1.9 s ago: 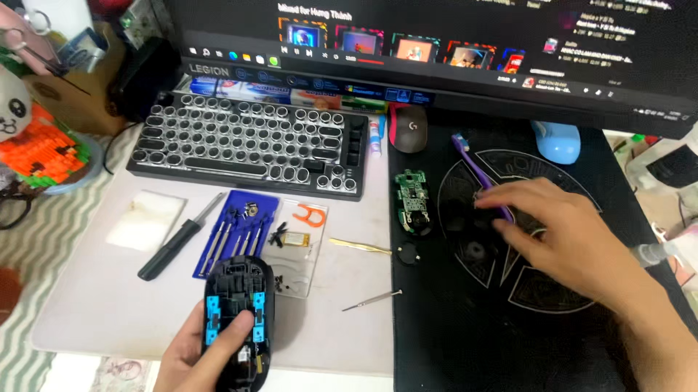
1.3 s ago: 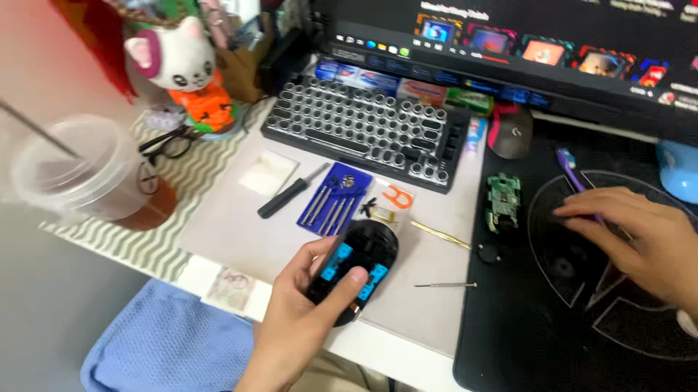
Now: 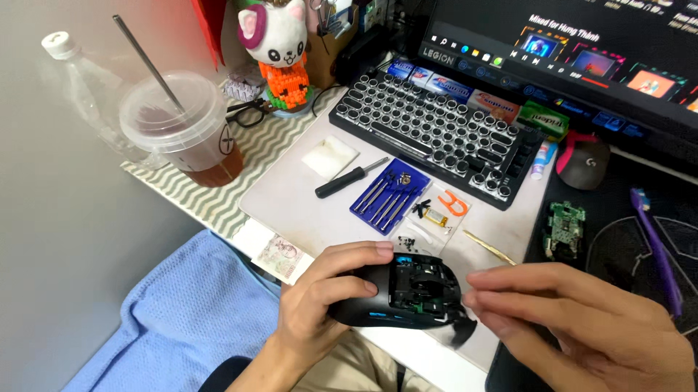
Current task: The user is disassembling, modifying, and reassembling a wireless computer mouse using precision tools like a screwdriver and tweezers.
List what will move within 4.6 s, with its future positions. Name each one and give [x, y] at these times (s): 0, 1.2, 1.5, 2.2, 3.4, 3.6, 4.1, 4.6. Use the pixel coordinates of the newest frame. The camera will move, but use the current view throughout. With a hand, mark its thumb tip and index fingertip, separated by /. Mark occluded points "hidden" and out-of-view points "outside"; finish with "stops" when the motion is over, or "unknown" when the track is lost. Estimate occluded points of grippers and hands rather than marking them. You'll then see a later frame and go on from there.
black mouse shell with blue side buttons: [395, 292] [419, 285] [413, 281] [423, 254] [456, 295] [466, 302] [470, 306] [456, 295]
black mouse button cover: [462, 329] hidden hidden [539, 238] [509, 266] [502, 272] [492, 273] [481, 264]
left hand: [360, 302]/[371, 294] [389, 291]/[393, 282] [384, 287]/[384, 285] [394, 262]/[401, 245] [438, 283]/[420, 266] [448, 289]/[429, 265] [458, 293]/[459, 261] [446, 287]/[453, 259]
right hand: [487, 313]/[466, 299] outside unknown

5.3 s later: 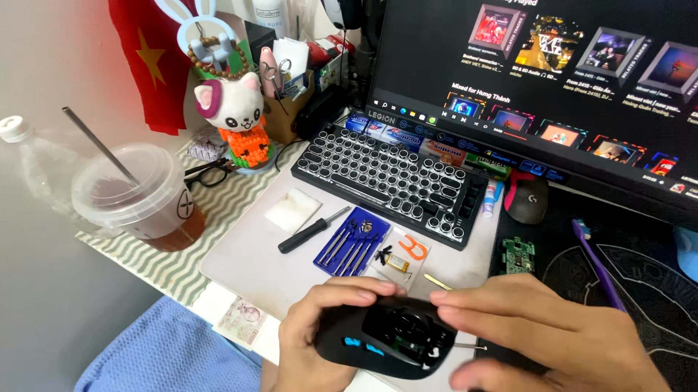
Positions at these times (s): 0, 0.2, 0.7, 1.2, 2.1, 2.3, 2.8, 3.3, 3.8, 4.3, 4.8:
black mouse shell with blue side buttons: [385, 336] [383, 333] [382, 336] [364, 311] [378, 330] [379, 332] [388, 357] [394, 376] [396, 378] [389, 378] [390, 372]
black mouse button cover: [414, 305] [410, 304] [406, 304] [409, 302] [414, 298] [412, 300] [405, 319] hidden hidden hidden hidden
black mouse button cover: hidden hidden hidden hidden [584, 293] [550, 289] [474, 327] [433, 345] [432, 350] [424, 356] [432, 346]
left hand: [379, 328]/[371, 302] [383, 328]/[371, 302] [377, 330]/[364, 305] [383, 319]/[372, 279] [375, 330]/[374, 276] [376, 330]/[374, 275] [378, 350]/[384, 293] [387, 370]/[405, 308] [392, 370]/[414, 323] [394, 368]/[412, 327] [384, 361]/[407, 316]
right hand: [461, 373]/[433, 313] [443, 349]/[433, 308] [438, 335]/[433, 316] [494, 310]/[478, 233] [584, 311]/[545, 278] [598, 304]/[584, 281] [504, 361]/[491, 355] [479, 390]/[452, 369] outside/[436, 349] outside/[446, 378] [479, 361]/[461, 361]

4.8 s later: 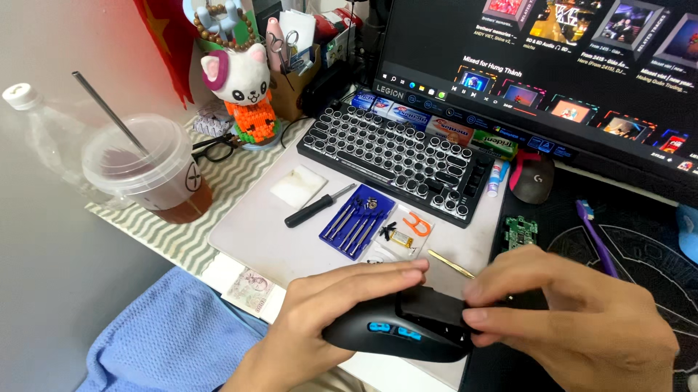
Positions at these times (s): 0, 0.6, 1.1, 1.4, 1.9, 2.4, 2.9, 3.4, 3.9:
black mouse shell with blue side buttons: [398, 327] [399, 321] [402, 327] [400, 322] [402, 332] [419, 308] [413, 301] [414, 304] [401, 297]
black mouse button cover: [436, 308] [437, 307] [440, 341] [442, 332] [439, 312] hidden hidden hidden hidden
left hand: [393, 316]/[415, 276] [369, 319]/[404, 277] [384, 335]/[396, 282] [381, 334]/[371, 334] [386, 331]/[387, 305] [411, 327]/[439, 272] [402, 317]/[430, 268] [396, 312]/[428, 275] [396, 304]/[414, 264]
right hand: [482, 321]/[465, 319] [479, 328]/[473, 304] [484, 365]/[471, 338] [485, 361]/[472, 335] [496, 360]/[464, 321] [472, 267]/[461, 266] [476, 269]/[456, 259] [479, 272]/[450, 262] [470, 279]/[453, 269]

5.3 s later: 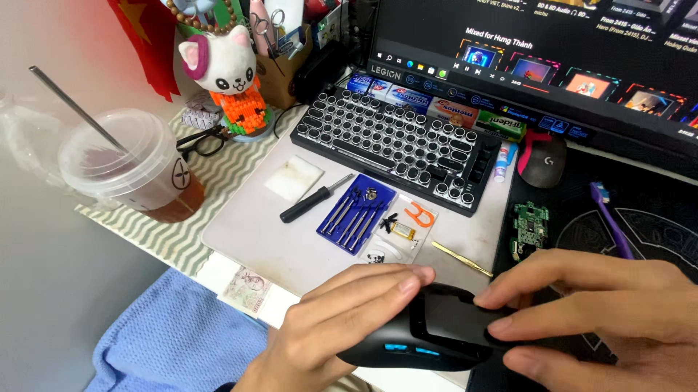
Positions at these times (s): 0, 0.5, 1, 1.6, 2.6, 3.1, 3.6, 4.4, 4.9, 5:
black mouse shell with blue side buttons: [414, 332] [418, 330] [410, 327] [415, 337] [425, 362] [427, 361] [424, 362] [404, 338] [410, 320] [408, 317]
black mouse button cover: [449, 291] [449, 286] [446, 283] [451, 289] [455, 346] [460, 345] [459, 345] [442, 296] [443, 283] [441, 283]
black mouse button cover: [460, 319] [468, 308] [480, 314] [503, 318] [549, 363] [549, 370] [548, 376] [441, 331] [445, 300] [445, 302]
left hand: [390, 333]/[412, 280] [385, 328]/[413, 273] [370, 375]/[421, 296] [391, 357]/[421, 310] outside/[401, 352] outside/[398, 356] outside/[401, 355] [387, 344]/[416, 294] [425, 336]/[413, 276] [425, 331]/[414, 280]
right hand: [513, 363]/[491, 329] [519, 324]/[502, 308] [520, 338]/[501, 311] [546, 340]/[534, 309] [662, 389]/[660, 358] unknown

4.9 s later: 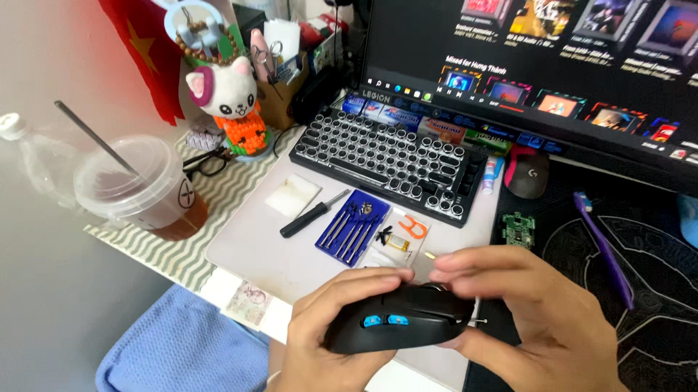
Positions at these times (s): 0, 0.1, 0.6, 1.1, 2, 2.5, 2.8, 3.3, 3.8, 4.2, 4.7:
black mouse shell with blue side buttons: [399, 321] [397, 319] [393, 321] [389, 328] [379, 336] [384, 343] [386, 345] [398, 351] [398, 342] [404, 292] [409, 297]
black mouse button cover: [428, 286] [426, 287] [421, 286] [426, 295] [403, 306] [410, 316] [412, 318] [420, 327] [421, 312] hidden hidden
black mouse button cover: [431, 303] [430, 304] [422, 308] [416, 319] [403, 361] [410, 370] [412, 373] [425, 377] [428, 364] hidden hidden
left hand: [412, 335]/[400, 280] [412, 331]/[402, 284] [388, 320]/[391, 282] [375, 318]/[380, 284] [375, 365]/[362, 336] [381, 372]/[362, 332] [381, 373]/[363, 334] [392, 382]/[379, 343] [404, 375]/[392, 330] [402, 301]/[403, 271] [378, 275]/[428, 262]
right hand: [441, 332]/[456, 285] [442, 323]/[455, 303] [449, 318]/[450, 310] [465, 360]/[450, 322] [447, 341]/[432, 273] [447, 352]/[419, 292] [448, 356]/[419, 287] [452, 327]/[416, 288] [455, 313]/[418, 280] [443, 268]/[429, 247] [447, 268]/[426, 239]

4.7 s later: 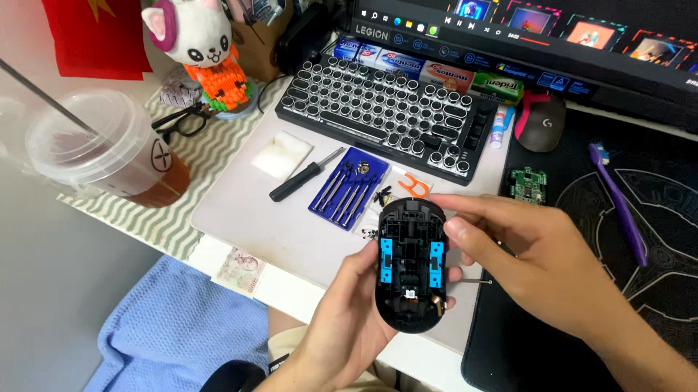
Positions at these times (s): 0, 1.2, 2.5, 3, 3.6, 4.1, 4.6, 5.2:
black mouse shell with blue side buttons: [411, 265] [369, 252] [374, 250] [376, 252] [373, 253] [373, 253] [398, 291] [408, 282]
thin silver precision screwdriver: [471, 281] [381, 267] hidden hidden hidden [483, 226] [561, 240] [538, 250]
left hand: [377, 242]/[431, 226] [340, 244]/[379, 231] [347, 245]/[381, 228] [346, 245]/[382, 228] [347, 245]/[380, 234] [343, 246]/[391, 229] [411, 331]/[388, 225] [411, 316]/[396, 228]
right hand: [454, 233]/[430, 201] [395, 273]/[387, 263] [388, 265]/[381, 266] [378, 256]/[378, 255] [360, 273]/[374, 274] [479, 235]/[474, 231] [566, 236]/[534, 229] [537, 260]/[531, 242]

